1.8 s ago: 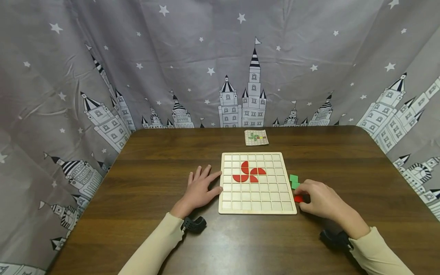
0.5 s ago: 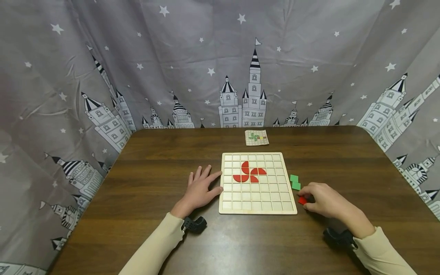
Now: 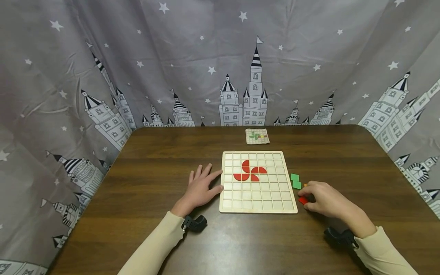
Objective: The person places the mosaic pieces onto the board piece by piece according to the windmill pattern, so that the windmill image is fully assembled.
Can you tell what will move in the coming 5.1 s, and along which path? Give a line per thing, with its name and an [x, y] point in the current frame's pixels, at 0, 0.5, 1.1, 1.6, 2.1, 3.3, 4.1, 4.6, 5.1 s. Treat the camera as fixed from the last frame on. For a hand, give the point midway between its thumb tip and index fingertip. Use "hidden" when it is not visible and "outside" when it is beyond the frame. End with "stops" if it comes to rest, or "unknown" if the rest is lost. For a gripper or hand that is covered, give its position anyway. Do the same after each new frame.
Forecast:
red quarter-circle tile: [303, 200] [302, 201] [300, 201] [301, 201] [301, 199] [258, 187] [255, 187] stops
right hand: [291, 202] [290, 203] [288, 202] [289, 202] [291, 200] [249, 188] stops

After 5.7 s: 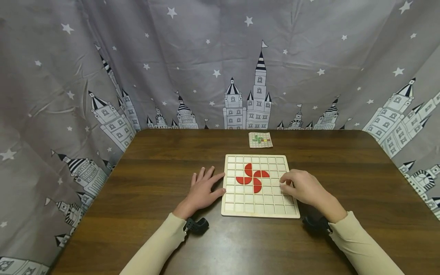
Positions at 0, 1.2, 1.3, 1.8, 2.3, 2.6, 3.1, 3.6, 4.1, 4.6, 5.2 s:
green square tile: hidden [297, 178] [297, 178] [297, 179] [296, 178] [291, 178] [275, 179] [267, 182] stops
right hand: [273, 185] [289, 178] [288, 178] [287, 179] [286, 178] [281, 178] [266, 179] [258, 182] [257, 182] [260, 181] [259, 179]

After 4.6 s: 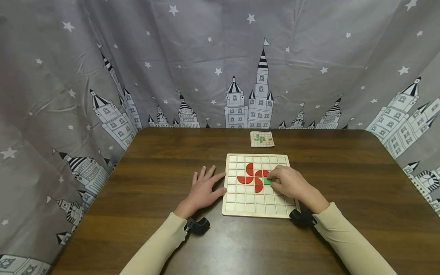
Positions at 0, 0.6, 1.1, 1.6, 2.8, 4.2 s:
orange square tile: hidden hidden hidden hidden [314, 193] [281, 182]
right hand: [261, 181] [261, 178] [259, 178] [267, 176] [303, 192] [272, 182]

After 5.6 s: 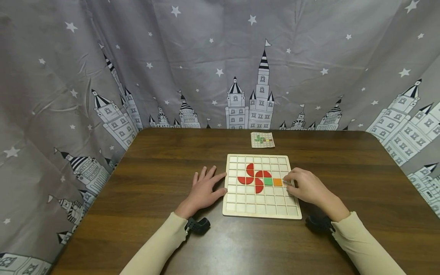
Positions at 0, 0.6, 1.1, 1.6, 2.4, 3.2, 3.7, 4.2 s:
green square tile: hidden [301, 190] [302, 191] [302, 192] [302, 187] [290, 183] [286, 182] [286, 183]
right hand: [277, 184] [291, 190] [292, 191] [293, 191] [292, 187] [281, 182] stops

